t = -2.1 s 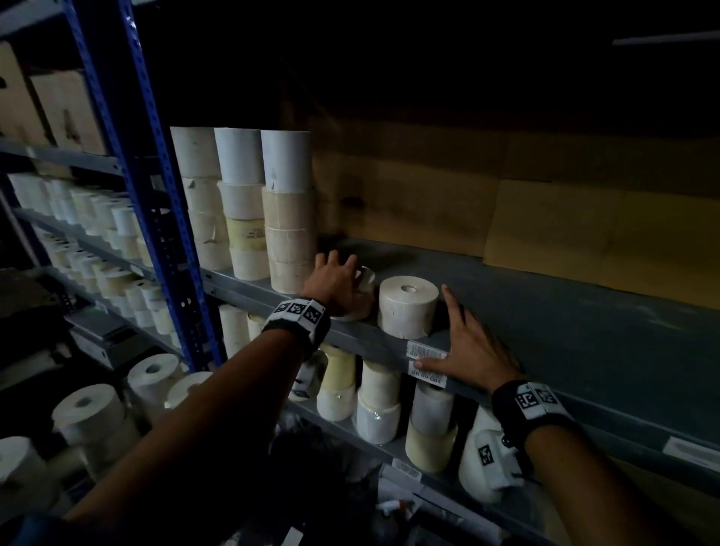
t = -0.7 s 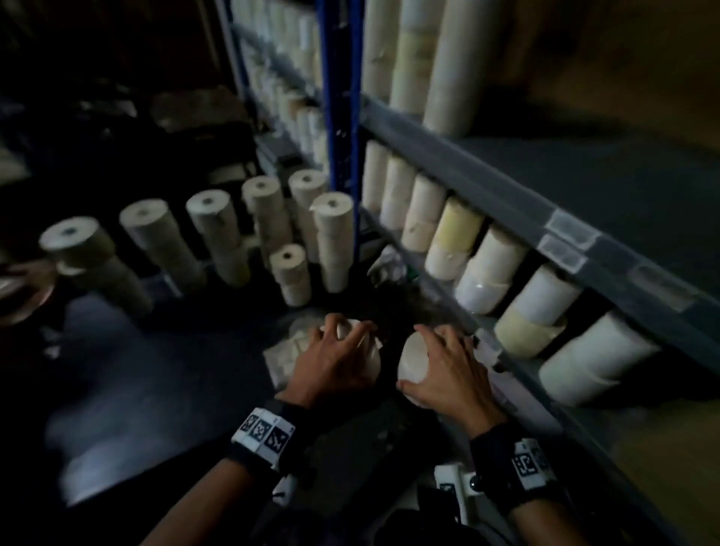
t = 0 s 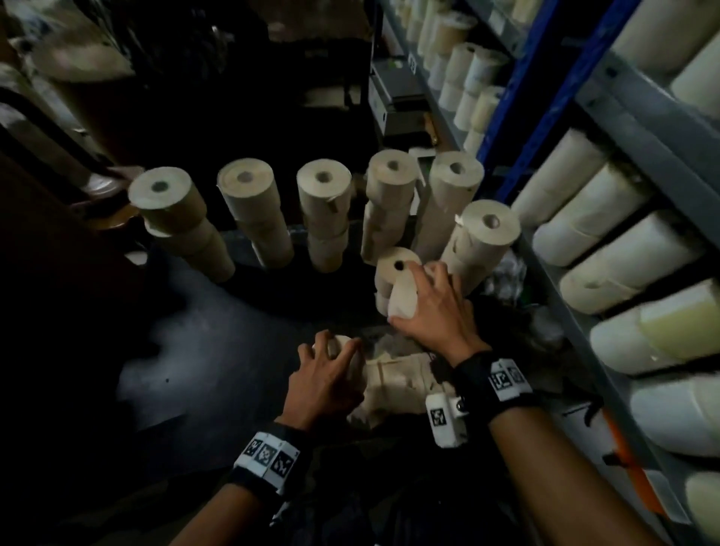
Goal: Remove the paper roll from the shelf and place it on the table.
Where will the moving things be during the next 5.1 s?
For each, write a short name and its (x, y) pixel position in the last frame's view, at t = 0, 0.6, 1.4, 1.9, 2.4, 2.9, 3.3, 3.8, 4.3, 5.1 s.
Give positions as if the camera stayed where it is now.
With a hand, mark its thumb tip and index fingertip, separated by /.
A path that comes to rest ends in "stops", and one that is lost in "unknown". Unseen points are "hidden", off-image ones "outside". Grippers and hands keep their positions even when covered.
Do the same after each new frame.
cream paper roll: (343, 360) (346, 304) (417, 225) (411, 231) stops
cream paper roll: (414, 297) (404, 256) (402, 265) stops
left hand: (363, 398)/(360, 344) (372, 332)/(357, 281) (432, 254)/(422, 213) (425, 367)/(421, 346) (641, 325)/(646, 293) outside outside unknown
right hand: (390, 321)/(411, 264) (410, 240)/(418, 219) (474, 241)/(483, 211) (464, 388)/(472, 370) outside outside outside outside outside outside

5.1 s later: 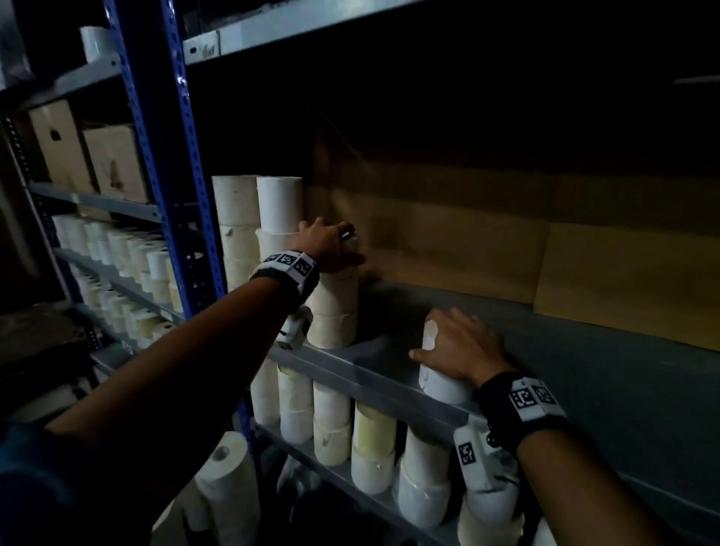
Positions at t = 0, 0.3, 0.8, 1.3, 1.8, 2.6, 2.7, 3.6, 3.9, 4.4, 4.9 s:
tall white paper roll: (447, 362) (446, 361) (469, 374) (475, 386) outside outside outside outside outside outside hidden
beige paper roll: (334, 250) (337, 249) (393, 354) (397, 377) outside outside outside outside stops
left hand: (364, 254)/(348, 227) (367, 260)/(357, 222) (426, 363)/(415, 312) (431, 407)/(419, 336) outside outside outside outside outside outside/(294, 543) (345, 333)/(326, 292)
right hand: (410, 351)/(429, 322) (412, 350)/(428, 322) (438, 387)/(453, 332) (446, 409)/(456, 348) outside outside outside outside outside (352, 529)/(349, 497) (405, 395)/(409, 357)

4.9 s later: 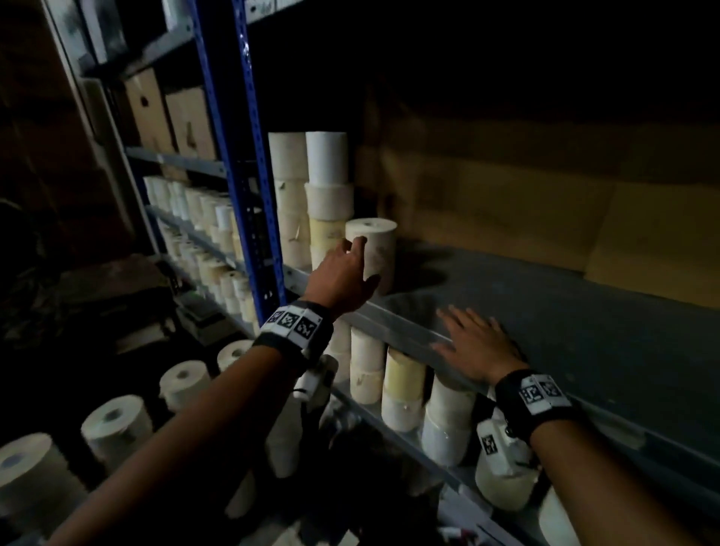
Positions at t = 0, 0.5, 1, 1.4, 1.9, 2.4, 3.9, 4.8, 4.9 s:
beige paper roll: (372, 240) (375, 240) (447, 292) (447, 299) (455, 308) (451, 311) (203, 524) (123, 465) (119, 466)
beige paper roll: (378, 277) (378, 277) (378, 277) (368, 267) (392, 294) (387, 298) (148, 492) (147, 500) (147, 500)
left hand: (378, 278)/(362, 240) (396, 244)/(380, 222) (463, 304)/(455, 264) (416, 258)/(407, 243) (407, 303)/(409, 266) (405, 315)/(402, 273) (161, 500)/(137, 460) outside outside
right hand: (430, 339)/(439, 308) (425, 338)/(440, 301) (436, 346)/(493, 297) (426, 320)/(478, 260) (422, 319)/(445, 280) (417, 323)/(443, 282) outside/(192, 484) (91, 497)/(112, 444) (104, 495)/(121, 451)

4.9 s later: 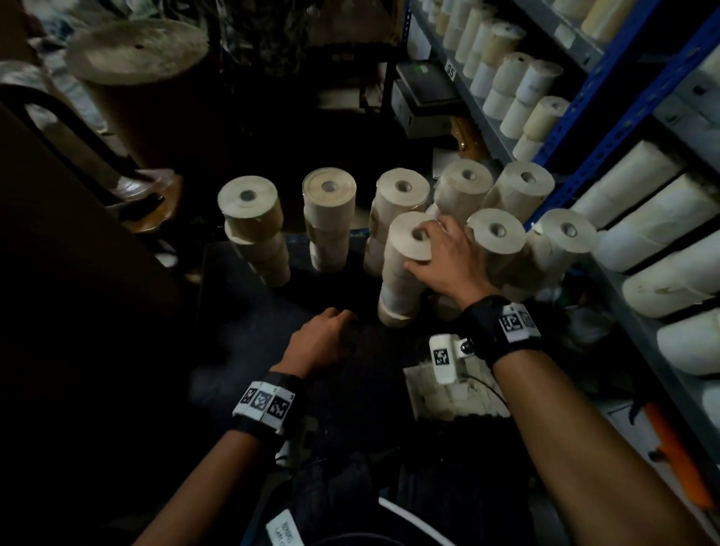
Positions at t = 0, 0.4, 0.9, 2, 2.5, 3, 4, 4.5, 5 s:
left hand: (355, 346)/(355, 319) (429, 398)/(427, 371) (712, 359)/(705, 326) outside outside outside outside outside outside
right hand: (407, 265)/(423, 231) (488, 420)/(494, 400) outside outside outside outside outside outside outside

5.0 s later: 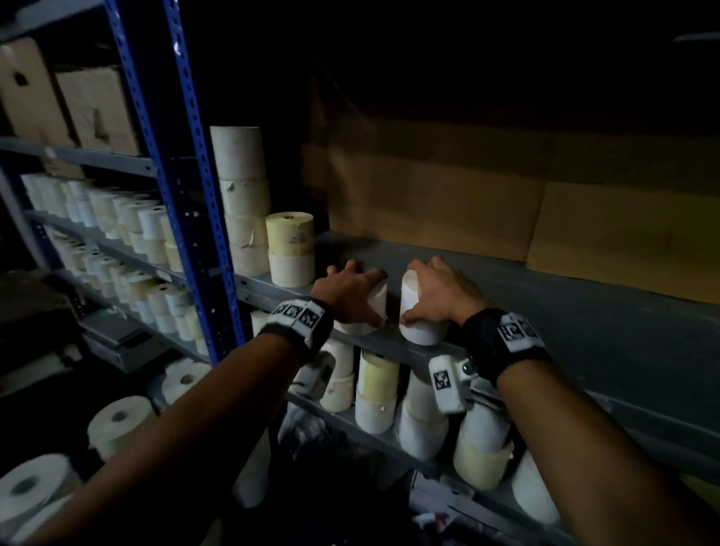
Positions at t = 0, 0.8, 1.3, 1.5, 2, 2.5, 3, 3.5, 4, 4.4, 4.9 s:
tall white paper roll: (424, 307) outside outside outside outside outside stops
wide off-white paper roll: (361, 305) outside outside outside outside stops
yellow paper roll: (290, 233) (290, 233) (290, 233) (290, 233) (290, 233) (290, 233) (290, 233) (290, 233) (299, 230) (297, 231) (393, 291)
left hand: (383, 327)/(384, 274) outside outside outside outside outside outside (332, 359)/(327, 330) (310, 247)/(301, 216) (306, 243)/(302, 213) (393, 304)/(400, 273)
right hand: (399, 324)/(411, 275) outside outside outside outside outside outside (401, 341)/(400, 304) (391, 327)/(406, 297) (391, 328)/(406, 296) (388, 330)/(429, 274)

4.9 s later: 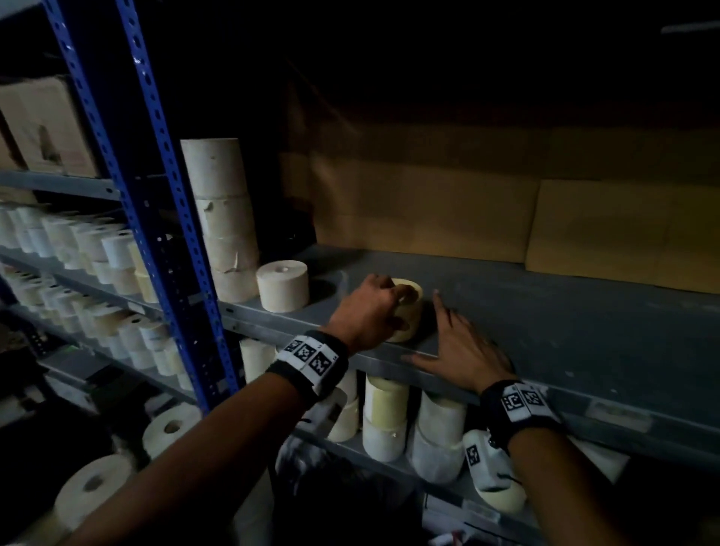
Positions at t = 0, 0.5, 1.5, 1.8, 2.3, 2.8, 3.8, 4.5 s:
yellow paper roll: (401, 310) (394, 315) (404, 318) (415, 337) outside outside outside outside
off-white paper roll: (282, 286) (284, 290) (344, 308) (342, 330) outside outside outside outside
left hand: (401, 325)/(405, 289) (314, 285)/(299, 262) (367, 320)/(367, 277) (368, 348)/(362, 296) outside outside outside outside
right hand: (401, 355)/(437, 288) (351, 318)/(378, 264) (374, 329)/(385, 291) (386, 347)/(391, 299) outside outside outside outside

